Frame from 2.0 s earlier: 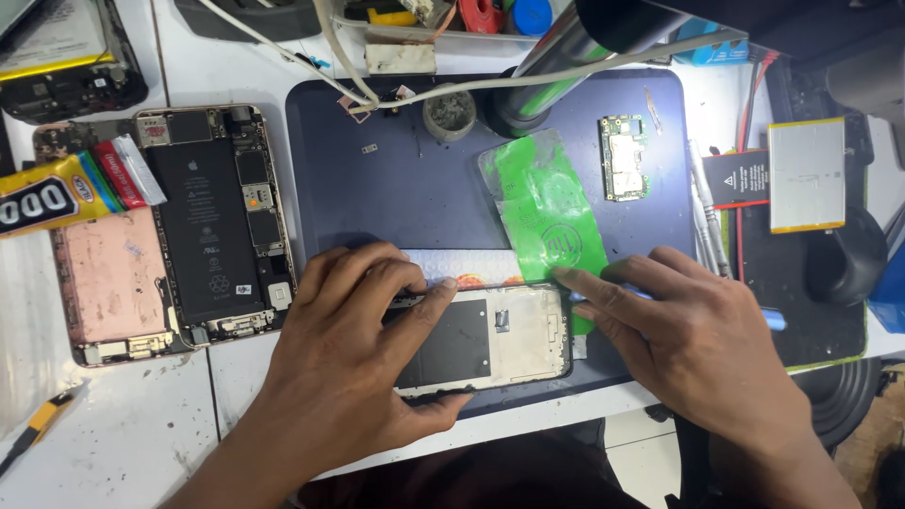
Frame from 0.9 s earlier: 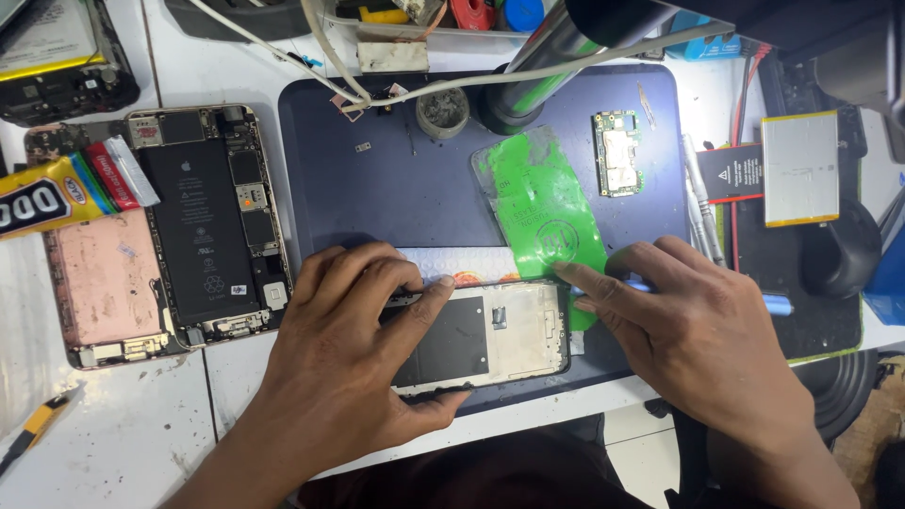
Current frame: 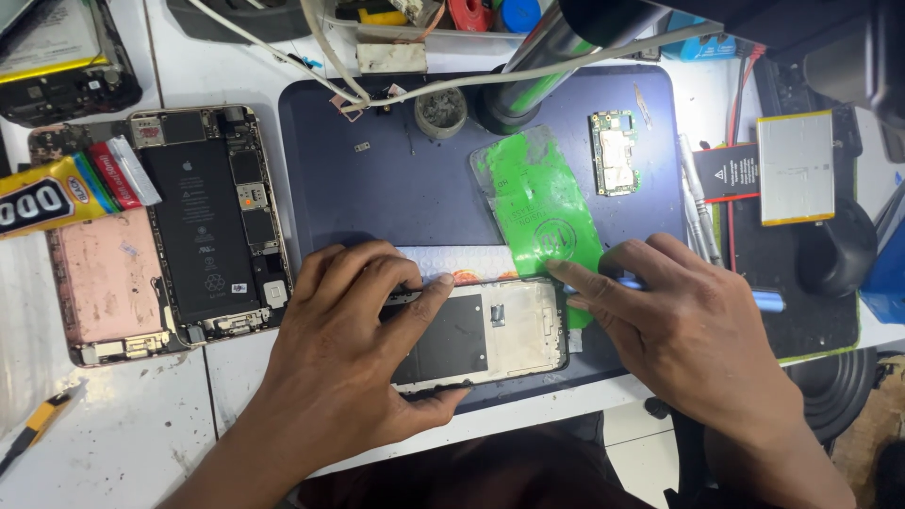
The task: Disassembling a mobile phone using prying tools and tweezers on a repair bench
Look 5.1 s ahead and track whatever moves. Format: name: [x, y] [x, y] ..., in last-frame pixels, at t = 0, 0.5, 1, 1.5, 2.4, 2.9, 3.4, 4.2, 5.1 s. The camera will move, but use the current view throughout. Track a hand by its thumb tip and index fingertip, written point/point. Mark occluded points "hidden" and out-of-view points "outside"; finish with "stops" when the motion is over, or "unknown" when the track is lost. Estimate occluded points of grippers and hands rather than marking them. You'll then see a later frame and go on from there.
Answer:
phone frame with black and white inner plate: [455, 335] [455, 334] [456, 335] [455, 334] [457, 334] [459, 331] [473, 322] stops
blue-handled prying tool: [673, 291] [671, 289] [664, 286] [661, 292] [660, 292] [634, 283] [666, 302] [636, 454] outside
left hand: [468, 388]/[445, 286] [469, 388]/[448, 286] [470, 387]/[446, 285] [470, 389]/[448, 284] [472, 389]/[451, 286] [477, 388]/[456, 285] [497, 406]/[463, 282] [579, 463]/[545, 478] outside
right hand: [587, 299]/[550, 263] [585, 296]/[550, 264] [581, 295]/[543, 262] [579, 296]/[538, 262] [577, 295]/[537, 261] [576, 284]/[530, 262] [630, 318]/[613, 271] [614, 455]/[585, 424] outside

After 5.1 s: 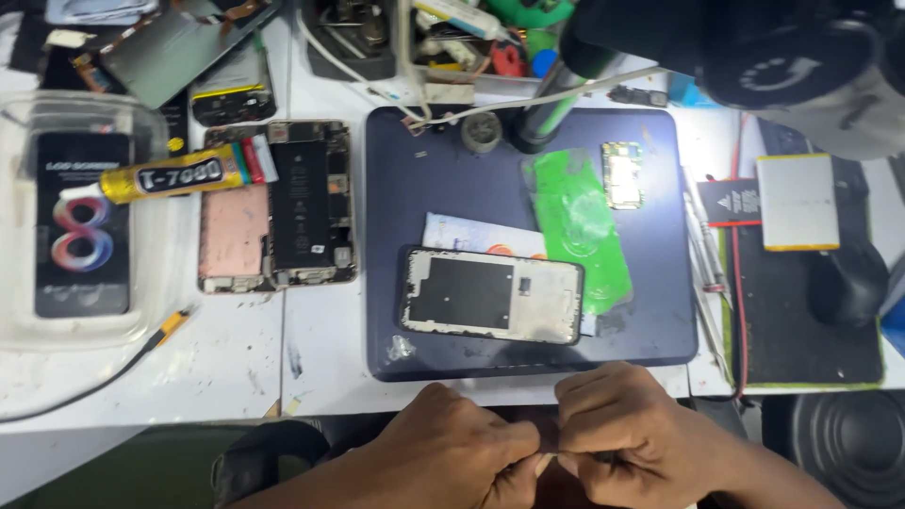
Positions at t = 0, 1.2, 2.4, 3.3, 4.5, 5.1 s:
blue-handled prying tool: [474, 460] [444, 396] [406, 390] [434, 397] [437, 379] [450, 383]
left hand: [534, 449]/[492, 465] [531, 374]/[494, 392] [500, 376]/[466, 398] [539, 391]/[495, 406] [523, 359]/[488, 377] [532, 363]/[491, 380]
right hand: [571, 450]/[592, 466] [564, 374]/[561, 361] [653, 314]/[641, 325] [560, 386]/[560, 375] [580, 335]/[566, 322] [564, 367]/[551, 339]

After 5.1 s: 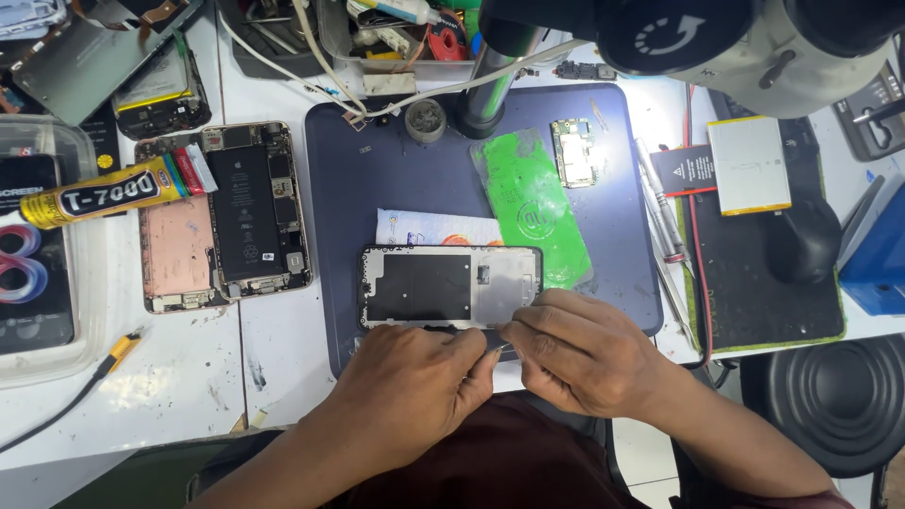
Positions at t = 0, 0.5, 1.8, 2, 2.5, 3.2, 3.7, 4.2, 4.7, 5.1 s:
phone frame with black and white inner plate: [451, 287] [451, 287] [451, 287] [451, 287] [451, 287] [451, 283] [443, 275] stops
blue-handled prying tool: [410, 382] [412, 397] [207, 200] [204, 192] [230, 177] [192, 213] stops
long metal tweezers: [665, 262] [665, 262] [665, 262] [665, 262] [665, 262] [663, 263] [767, 295] [680, 302] [657, 316] [652, 321]
left hand: [492, 354]/[452, 374] [498, 376]/[457, 395] [250, 168]/[218, 160] [257, 163]/[229, 162] [305, 143]/[262, 115] [455, 331]/[457, 245] [481, 337]/[486, 285] [493, 325]/[497, 296] [489, 309]/[496, 291] [489, 307]/[493, 292]
right hand: [522, 355]/[507, 328] [558, 324]/[557, 321] outside [771, 180]/[774, 172] [670, 224]/[685, 224] [668, 311]/[686, 316] [747, 360]/[739, 360] [571, 293]/[573, 271] [566, 280]/[566, 275] [567, 282]/[561, 277]

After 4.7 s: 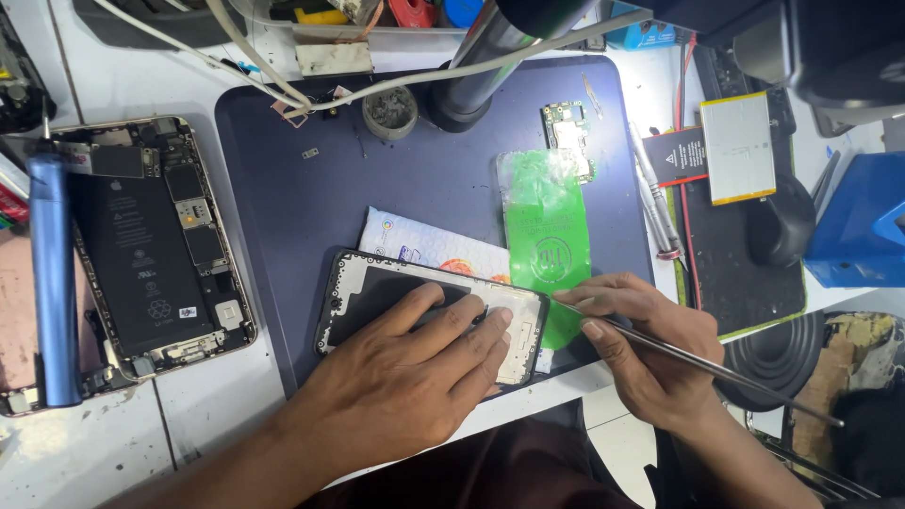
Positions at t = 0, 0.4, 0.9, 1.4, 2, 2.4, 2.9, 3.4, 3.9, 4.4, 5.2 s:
long metal tweezers: [696, 361] [691, 367] [688, 365] [688, 331] [703, 327] [671, 342] [660, 347] [649, 350] [619, 343] [589, 334] [536, 325]
left hand: [499, 364]/[504, 339] [499, 362]/[502, 341] [498, 362]/[501, 337] [496, 363]/[500, 338] [496, 359]/[500, 334] [474, 370]/[498, 340] [476, 365]/[497, 340] [486, 366]/[497, 338] [479, 369]/[498, 341] [477, 374]/[497, 341] [475, 377]/[491, 344]
right hand: [589, 322]/[584, 312] [591, 325]/[578, 313] [591, 323]/[573, 314] [585, 312]/[566, 303] [598, 331]/[581, 290] [578, 330]/[568, 300] [576, 329]/[565, 313] [569, 325]/[555, 316] [546, 317]/[527, 307] [513, 307]/[493, 296] [460, 303]/[436, 283]

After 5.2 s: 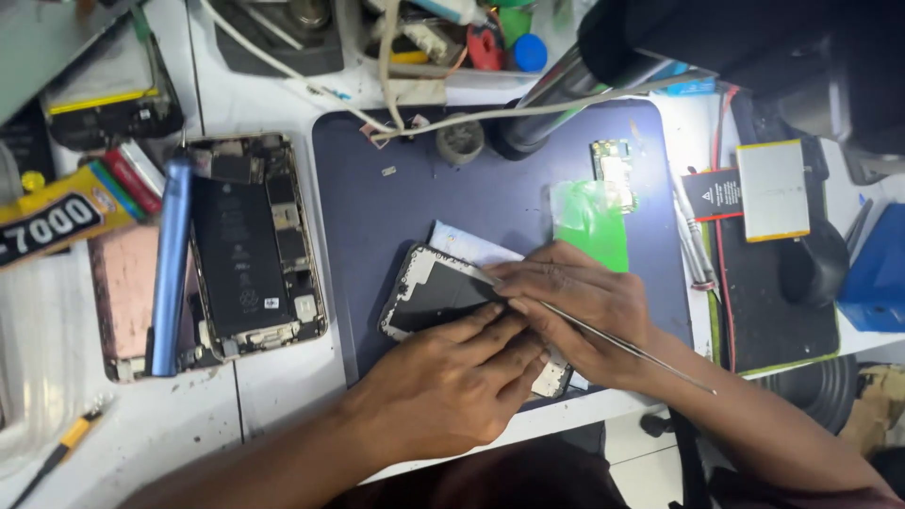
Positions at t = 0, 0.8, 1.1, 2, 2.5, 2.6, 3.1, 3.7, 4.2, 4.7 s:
phone frame with black and white inner plate: [481, 321] [480, 318] [483, 320] [506, 334] [479, 353] [485, 352] [502, 309] [483, 321] [517, 349] [502, 357]
long metal tweezers: [594, 332] [554, 307] [539, 299] [624, 237] [626, 240] stops
left hand: [529, 379]/[542, 351] [526, 376]/[546, 354] [527, 372]/[541, 355] [529, 405]/[560, 303] [534, 442]/[514, 323] [537, 441]/[512, 342] [607, 399]/[517, 285] [526, 354]/[509, 302] [533, 400]/[515, 327] [558, 432]/[527, 340]
right hand: [527, 307]/[502, 290] [475, 285]/[450, 271] [460, 279]/[433, 264] [643, 265]/[650, 254] [662, 284]/[649, 265] [664, 287]/[648, 272] [715, 328]/[674, 248] [609, 357]/[598, 338] [619, 330]/[591, 317] [696, 255]/[693, 249]

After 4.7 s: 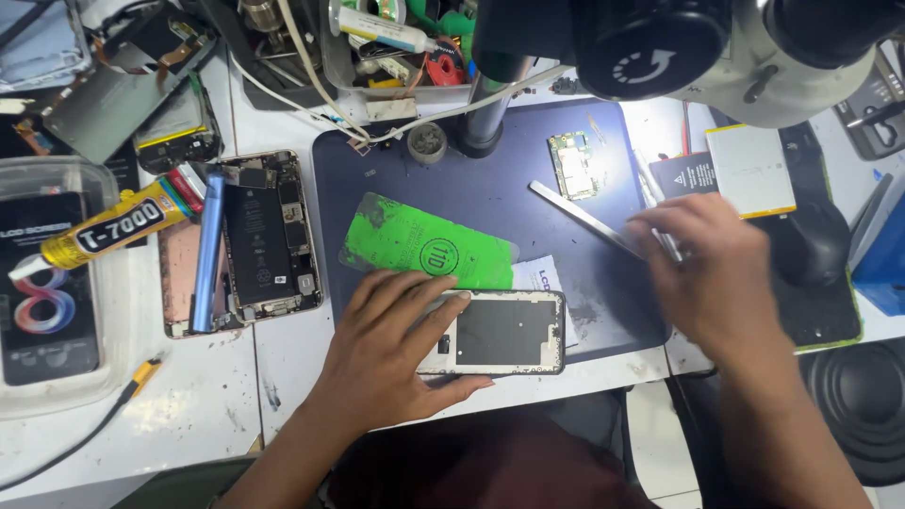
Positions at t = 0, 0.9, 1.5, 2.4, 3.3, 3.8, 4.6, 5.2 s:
phone frame with black and white inner plate: [474, 332] [474, 326] [469, 331] [466, 331] [455, 331] stops
blue-handled prying tool: [208, 249] [208, 249] [216, 237] [592, 286] [582, 313] [575, 314] [577, 312] [569, 313]
left hand: [497, 382]/[465, 300] [419, 317]/[381, 261] [222, 261]/[216, 251] [487, 371]/[446, 293] [471, 354]/[448, 297] stops
right hand: [634, 229]/[635, 225] [654, 217]/[660, 210] [620, 284]/[617, 268] [592, 292]/[579, 281] [559, 321]/[530, 276] [552, 320]/[519, 278] [554, 320]/[523, 276] [541, 320]/[513, 275]

